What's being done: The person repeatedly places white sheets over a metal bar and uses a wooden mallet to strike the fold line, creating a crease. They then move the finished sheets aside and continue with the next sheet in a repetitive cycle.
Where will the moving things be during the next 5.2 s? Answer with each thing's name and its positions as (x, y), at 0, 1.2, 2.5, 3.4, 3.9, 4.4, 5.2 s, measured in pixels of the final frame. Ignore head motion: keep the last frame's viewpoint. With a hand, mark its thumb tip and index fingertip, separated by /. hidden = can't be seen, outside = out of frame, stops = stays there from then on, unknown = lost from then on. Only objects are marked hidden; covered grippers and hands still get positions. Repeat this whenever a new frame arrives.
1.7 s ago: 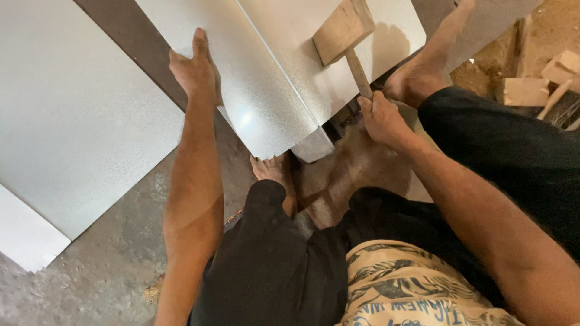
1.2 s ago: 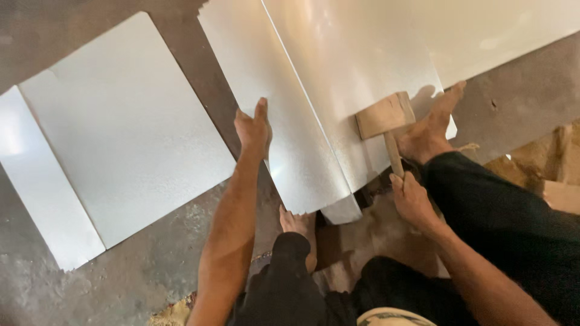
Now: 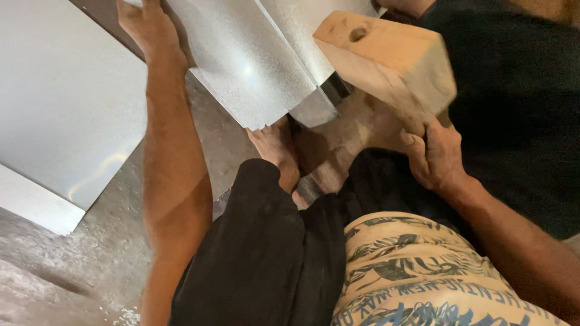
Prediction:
wooden mallet: (399, 81) outside outside outside outside outside outside
creased white metal sheet: (263, 41) outside outside outside outside outside outside
right hand: (400, 131)/(406, 128) (359, 50)/(371, 53) outside outside outside outside outside

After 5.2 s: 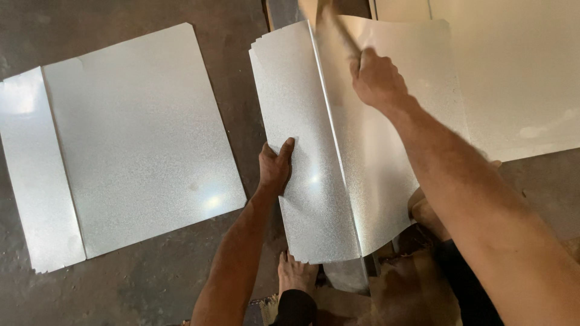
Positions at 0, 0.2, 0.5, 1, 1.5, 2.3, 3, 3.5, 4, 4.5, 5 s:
wooden mallet: (332, 20) (372, 12) (368, 9) (342, 17) (374, 36) (361, 49) (398, 109) (379, 154) (377, 204) (431, 253) (395, 274)
creased white metal sheet: (355, 136) (355, 136) (355, 138) (356, 138) (356, 135) (357, 134) (359, 150) (358, 165) (352, 169) (341, 191) (353, 190)
left hand: (292, 140)/(283, 146) (293, 140)/(284, 145) (292, 141)/(284, 144) (293, 141)/(285, 148) (293, 141)/(285, 145) (293, 141)/(284, 144) (294, 142)/(284, 148) (292, 143)/(282, 148) (288, 144)/(277, 150) stops
right hand: (358, 39)/(363, 48) (360, 25)/(364, 34) (357, 29)/(365, 41) (358, 51)/(368, 62) (368, 62)/(372, 74) (374, 116)/(381, 127) (390, 171)/(398, 177) (391, 225)/(402, 223) (399, 271)/(409, 272) (412, 313)/(419, 317) outside

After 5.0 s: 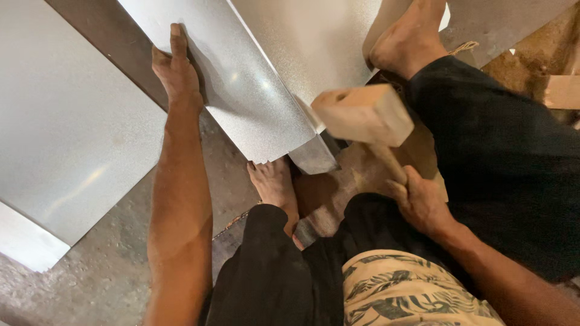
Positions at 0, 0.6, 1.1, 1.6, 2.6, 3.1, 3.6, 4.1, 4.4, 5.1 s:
wooden mallet: (367, 127) (341, 95) (271, 3) outside outside outside (486, 79) (486, 82) (486, 82) (473, 70)
creased white metal sheet: (285, 50) (280, 35) (282, 4) outside outside outside outside outside outside outside
left hand: (178, 29)/(182, 48) (179, 27)/(182, 47) (181, 22)/(178, 41) (182, 17)/(186, 36) (181, 15)/(184, 31) (172, 8)/(156, 24) (123, 50)/(88, 7) (151, 27)/(158, 6) outside outside/(154, 10)
right hand: (395, 182)/(406, 178) (377, 160)/(392, 159) (338, 82)/(355, 76) outside outside outside (493, 111)/(505, 99) (382, 42)/(370, 50) unknown

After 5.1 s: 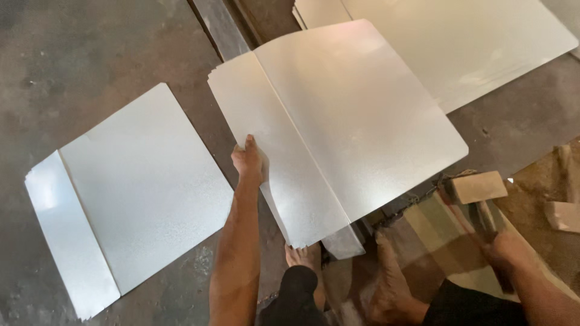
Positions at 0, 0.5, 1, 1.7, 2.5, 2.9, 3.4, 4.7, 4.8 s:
wooden mallet: (478, 199) (495, 193) (376, 248) (367, 181) (314, 136) (317, 99) (277, 81) (268, 52) (294, 70)
creased white metal sheet: (335, 127) (333, 163) (327, 185) (331, 171) (336, 150) (327, 141) (321, 132) stops
left hand: (251, 134)/(249, 142) (248, 139)/(239, 149) (248, 146)/(245, 146) (250, 141)/(252, 150) (256, 140)/(245, 149) (258, 141)/(256, 152) (260, 142)/(259, 152) (262, 148)/(266, 157) (261, 145)/(258, 155)
right hand: (476, 238)/(488, 225) (521, 259)/(538, 263) (412, 305)/(422, 300) (390, 247)/(400, 246) (345, 185)/(357, 192) (339, 151)/(347, 162) (315, 126)/(325, 139) (304, 93)/(321, 93) (323, 112)/(338, 110)

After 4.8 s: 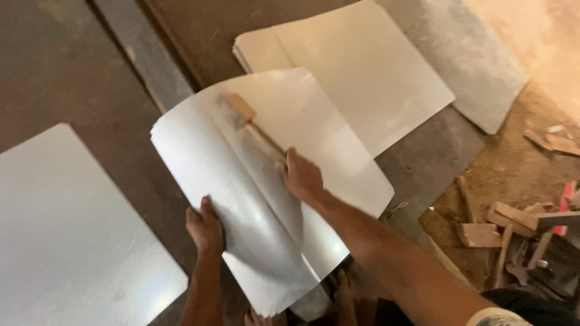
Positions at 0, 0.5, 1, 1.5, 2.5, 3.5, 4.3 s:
wooden mallet: (248, 123) (281, 147) (360, 183) (437, 229) stops
creased white metal sheet: (272, 181) (280, 161) (294, 187) (301, 188) (422, 74) (403, 127) (403, 127)
left hand: (206, 198)/(202, 209) (213, 193)/(202, 185) (198, 214)/(191, 199) (189, 216)/(192, 195) (312, 153)/(306, 149) (276, 182)/(272, 181) (174, 288)/(177, 262)
right hand: (276, 161)/(290, 159) (300, 187)/(307, 191) (370, 225)/(376, 227) (339, 239)/(328, 242) (385, 201)/(385, 208) (366, 267)/(367, 260) (371, 258)/(380, 262)

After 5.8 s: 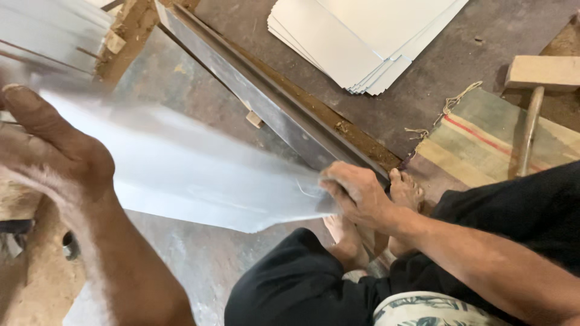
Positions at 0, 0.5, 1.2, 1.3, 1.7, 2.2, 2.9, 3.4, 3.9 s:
wooden mallet: (539, 89) (539, 89) (541, 87) (539, 87) (508, 76) (434, 85) (417, 90) (336, 116) (338, 115)
creased white metal sheet: (181, 168) (346, 107) (336, 118) (337, 117) (334, 114) (322, 120) (328, 141) (335, 144) (329, 136)
left hand: (42, 108)/(13, 103) (267, 170)/(249, 173) (261, 150)/(266, 152) (262, 150)/(267, 151) (263, 148)/(267, 154) (264, 150)/(266, 157) (268, 152)/(272, 154) (267, 148)/(266, 156) (277, 143)/(271, 147)
right hand: (321, 181)/(324, 175) (391, 32)/(395, 36) (523, 142)/(565, 125) (522, 146)/(568, 123) (511, 104)/(509, 115) (416, 131)/(422, 130) (428, 134)/(437, 134) (387, 141)/(385, 125) (391, 147)/(382, 125)

